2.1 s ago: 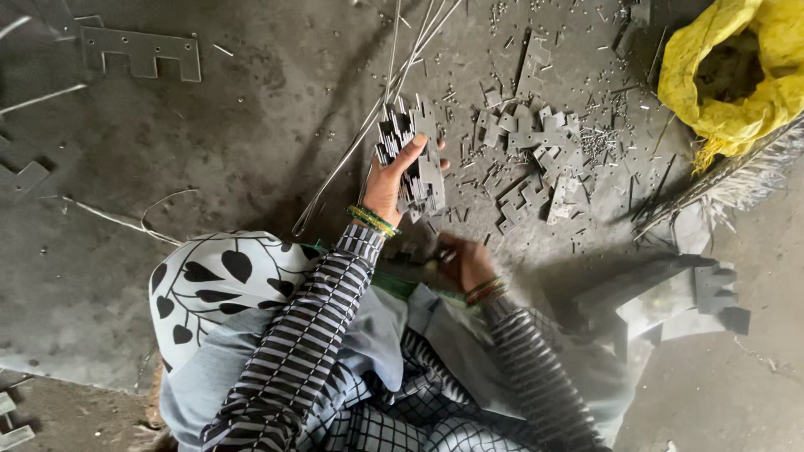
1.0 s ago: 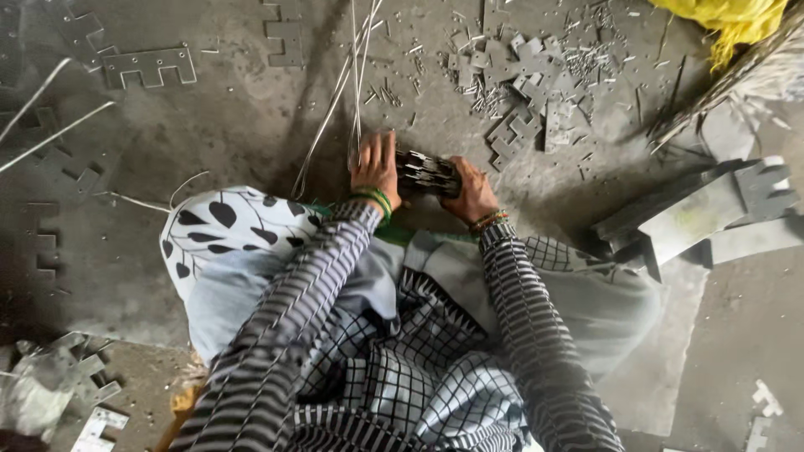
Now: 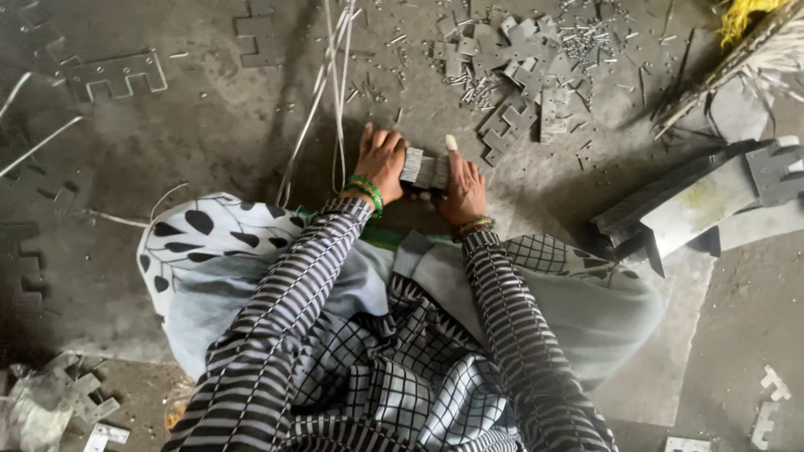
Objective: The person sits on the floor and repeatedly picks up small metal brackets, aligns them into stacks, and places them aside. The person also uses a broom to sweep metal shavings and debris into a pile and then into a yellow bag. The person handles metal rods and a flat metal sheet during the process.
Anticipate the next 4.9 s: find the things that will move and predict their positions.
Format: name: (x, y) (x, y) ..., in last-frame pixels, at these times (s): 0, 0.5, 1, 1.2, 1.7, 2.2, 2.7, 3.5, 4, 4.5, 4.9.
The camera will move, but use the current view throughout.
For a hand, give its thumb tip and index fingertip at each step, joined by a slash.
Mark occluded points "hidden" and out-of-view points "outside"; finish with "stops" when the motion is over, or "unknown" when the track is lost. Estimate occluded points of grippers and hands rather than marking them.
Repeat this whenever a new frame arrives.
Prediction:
stack of notched metal brackets: (425, 171) (544, 183) (693, 236) (691, 223) hidden hidden hidden hidden hidden hidden hidden
stack of notched metal brackets: hidden hidden hidden hidden hidden hidden hidden hidden (400, 147) (424, 192) (417, 150)
notched metal bracket: hidden hidden hidden hidden hidden hidden hidden hidden (480, 134) (450, 168) hidden
left hand: (399, 184)/(406, 148) (532, 223)/(519, 159) (654, 228)/(690, 202) (649, 227)/(688, 181) (651, 227)/(670, 172) (508, 213)/(509, 189) (427, 182)/(427, 175) (412, 141)/(417, 144) (388, 127)/(417, 127) (415, 138)/(431, 143) (430, 154)/(444, 160)
right hand: (431, 198)/(455, 146) (555, 215)/(572, 151) (672, 256)/(740, 229) (672, 241)/(736, 226) (742, 203)/(799, 189) (652, 153)/(665, 132) (521, 130)/(540, 94) (473, 105)/(470, 90) (481, 145)/(495, 98) (500, 141)/(511, 104) (502, 151)/(510, 138)

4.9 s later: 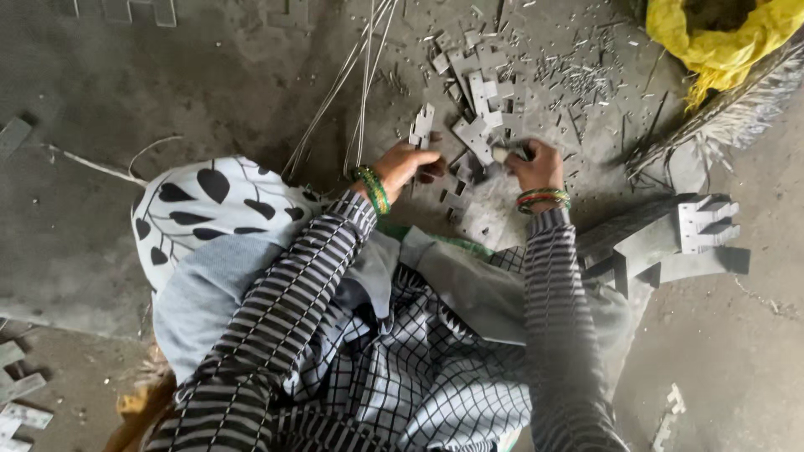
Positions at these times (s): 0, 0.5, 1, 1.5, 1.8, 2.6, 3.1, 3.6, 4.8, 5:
stack of notched metal brackets: (421, 136) (398, 127) (415, 136) (403, 141) (407, 137) (420, 141) (408, 135) (403, 133) (413, 120) (410, 124)
notched metal bracket: hidden hidden (482, 145) (441, 128) (477, 120) hidden hidden hidden hidden hidden
notched metal bracket: hidden hidden hidden hidden hidden (501, 86) (471, 81) (493, 93) hidden hidden
notched metal bracket: hidden hidden hidden hidden hidden hidden hidden hidden (505, 166) (435, 151)
left hand: (436, 142)/(445, 152) (413, 106)/(424, 121) (413, 110)/(434, 129) (401, 104)/(423, 132) (394, 95)/(423, 122) (419, 108)/(449, 136) (390, 97)/(417, 113) (386, 85)/(419, 106) (431, 121)/(432, 126) (417, 103)/(439, 118)
right hand: (500, 153)/(509, 142) (459, 181)/(482, 173) (493, 161)/(512, 148) (463, 138)/(478, 134) (510, 122)/(516, 113) (502, 125)/(506, 119) (476, 108)/(484, 87) (490, 96)/(511, 72) (500, 168)/(507, 156) (493, 132)/(499, 119)

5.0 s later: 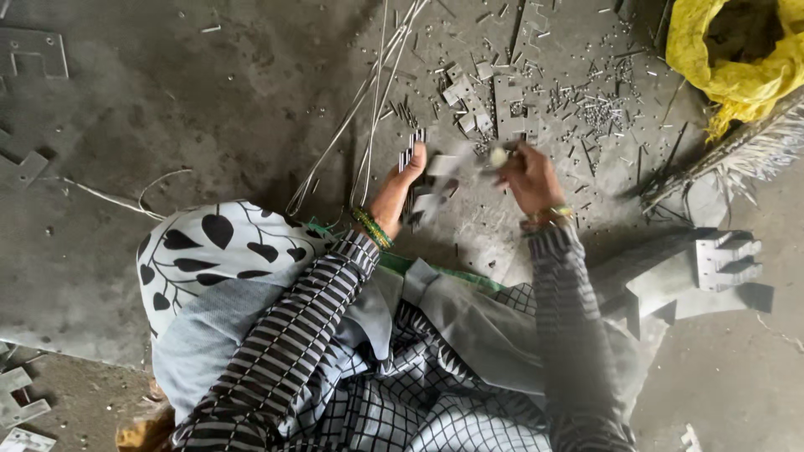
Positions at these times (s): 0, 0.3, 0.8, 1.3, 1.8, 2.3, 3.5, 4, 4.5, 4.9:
stack of notched metal brackets: (413, 169) (408, 167) (409, 152) (395, 155) (380, 150) (406, 146) (342, 138) (336, 125) (352, 126) (369, 111)
notched metal bracket: (467, 100) (467, 100) (467, 100) (467, 100) (450, 105) hidden hidden hidden hidden hidden
notched metal bracket: hidden hidden hidden hidden hidden hidden (427, 47) (388, 99) hidden hidden
left hand: (420, 152)/(444, 162) (408, 139)/(432, 146) (387, 125)/(427, 132) (394, 125)/(406, 134) (371, 121)/(396, 127) (404, 121)/(415, 119) (342, 112)/(339, 113) (319, 99)/(333, 97) (338, 99)/(356, 100) (357, 90)/(371, 94)
right hand: (499, 169)/(506, 155) (514, 152)/(541, 139) (500, 136)/(522, 124) (454, 150)/(463, 136) (452, 107)/(462, 92) (522, 20)/(538, 12) (427, 69)/(457, 57) (412, 90)/(412, 87) (458, 115)/(443, 114) outside

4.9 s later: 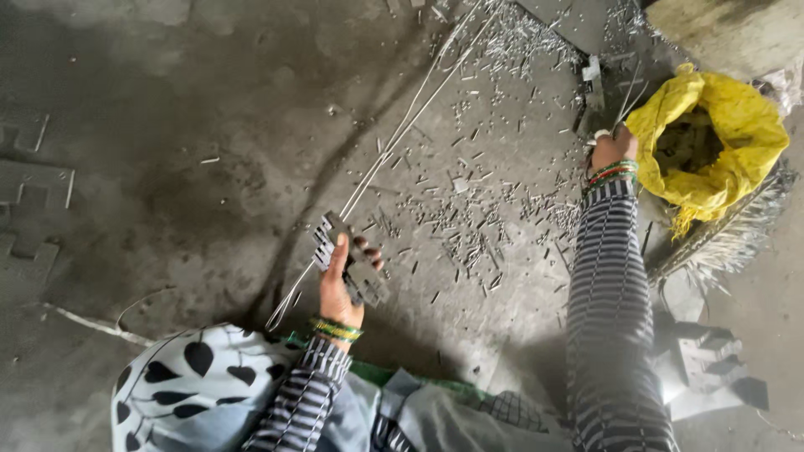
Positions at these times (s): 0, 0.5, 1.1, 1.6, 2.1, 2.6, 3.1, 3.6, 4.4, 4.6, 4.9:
stack of notched metal brackets: (352, 259) (356, 266) (339, 278) (342, 278) (343, 287) (355, 284) (359, 275) (350, 267) (354, 273) (358, 278) (365, 283)
thin bent metal wire: (628, 98) (549, 165) (508, 167) (508, 167) (508, 167) (508, 167) (508, 167) (508, 167) (508, 167) hidden hidden
notched metal bracket: hidden (490, 184) (446, 227) (461, 250) (419, 343) (450, 318) (397, 317) (473, 247) (519, 250) (487, 270) (525, 273)
left hand: (340, 243)/(354, 241) (352, 251)/(361, 246) (340, 256)/(348, 255) (339, 255)/(350, 258) (332, 261)/(343, 261) (345, 261)/(353, 262) (349, 252)/(358, 247) (346, 246)/(354, 242) (358, 253)/(363, 255) (363, 256)/(367, 259) (380, 268)/(376, 267)
right hand: (603, 136)/(605, 131) (528, 246)/(538, 220) (471, 243)/(451, 219) (456, 260)/(464, 242) (440, 334)/(446, 318) (465, 331)/(466, 316) (428, 294)/(417, 291) (464, 242)/(466, 236) (513, 250)/(516, 245) (491, 272)/(494, 263) (520, 274)/(526, 266)

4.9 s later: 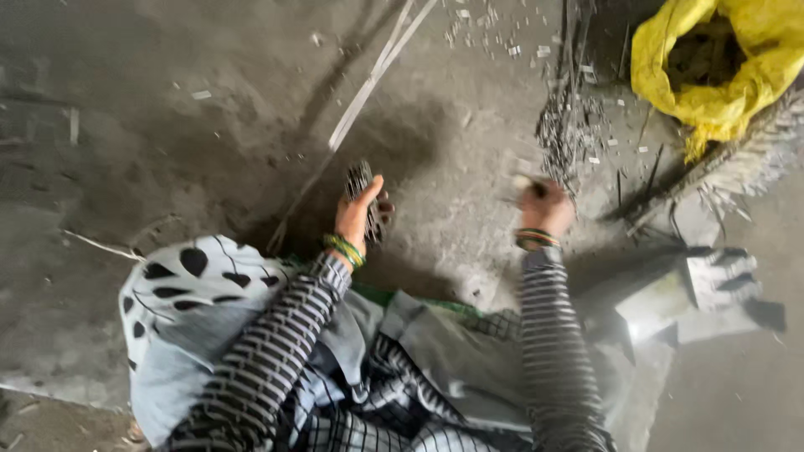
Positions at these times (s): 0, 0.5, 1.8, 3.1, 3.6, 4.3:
stack of notched metal brackets: (364, 201) (417, 202) hidden hidden hidden hidden
bunch of long looped metal rods: (362, 94) (362, 94) (362, 94) (401, 41) (474, 84) outside
left hand: (376, 183)/(374, 186) (418, 214)/(399, 184) (403, 216)/(399, 184) (309, 177)/(302, 169) (432, 202)/(427, 195) (332, 177)/(323, 151)
right hand: (522, 189)/(528, 181) (427, 235)/(438, 199) (528, 248)/(533, 237) (647, 252)/(668, 240) (428, 253)/(418, 243) (482, 138)/(483, 127)

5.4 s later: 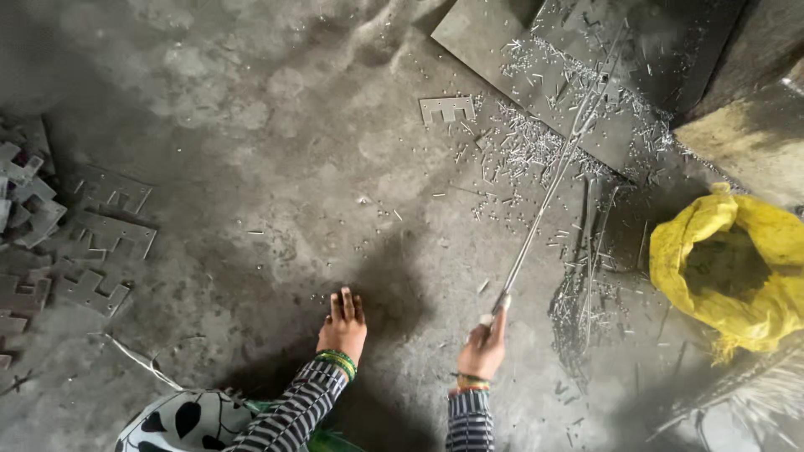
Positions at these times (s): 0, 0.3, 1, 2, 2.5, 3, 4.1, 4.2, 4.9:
bunch of long looped metal rods: (560, 169) (652, 79) (569, 204) (607, 47) (538, 238) (586, 124) (591, 272) (585, 265) (545, 415)
left hand: (350, 315)/(352, 290) (351, 316)/(355, 290) (360, 316)/(361, 293) (358, 327)/(357, 302) (368, 299)/(368, 276) (367, 290)/(365, 274) (387, 374)/(387, 358) (388, 374)/(391, 353) (390, 409)/(395, 387)
right hand: (488, 314)/(508, 289) (597, 203)/(596, 195) (496, 344)/(515, 324) (548, 147)/(552, 146) (510, 443)/(525, 412) (558, 230)/(560, 221) (555, 365)/(561, 345) (546, 353)/(559, 330) outside

